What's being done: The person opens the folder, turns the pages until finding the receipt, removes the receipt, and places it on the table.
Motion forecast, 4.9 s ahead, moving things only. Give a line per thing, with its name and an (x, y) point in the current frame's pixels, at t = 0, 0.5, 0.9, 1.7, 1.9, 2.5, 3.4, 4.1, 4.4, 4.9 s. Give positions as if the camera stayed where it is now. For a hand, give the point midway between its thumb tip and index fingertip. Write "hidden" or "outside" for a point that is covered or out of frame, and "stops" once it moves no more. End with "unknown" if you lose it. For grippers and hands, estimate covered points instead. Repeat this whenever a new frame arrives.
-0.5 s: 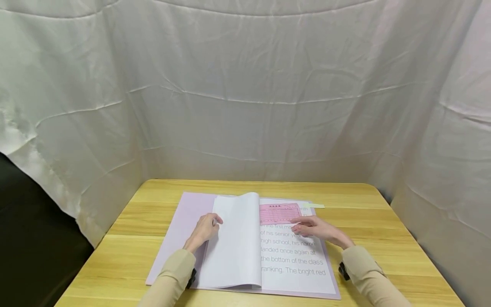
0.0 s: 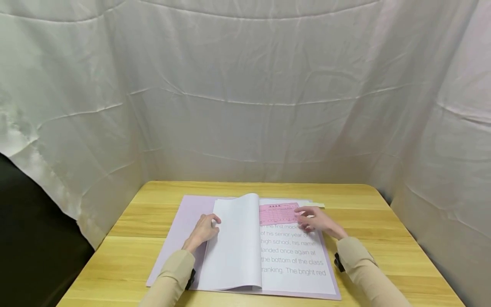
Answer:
pink paper receipt: (280, 213) (280, 213) (280, 213) (280, 214) (280, 214) (280, 214) (282, 211) (292, 208) (299, 209) (325, 214)
right hand: (297, 215) (297, 209) (295, 209) (295, 212) (294, 212) (294, 212) (298, 212) (307, 211) (317, 211) (343, 218)

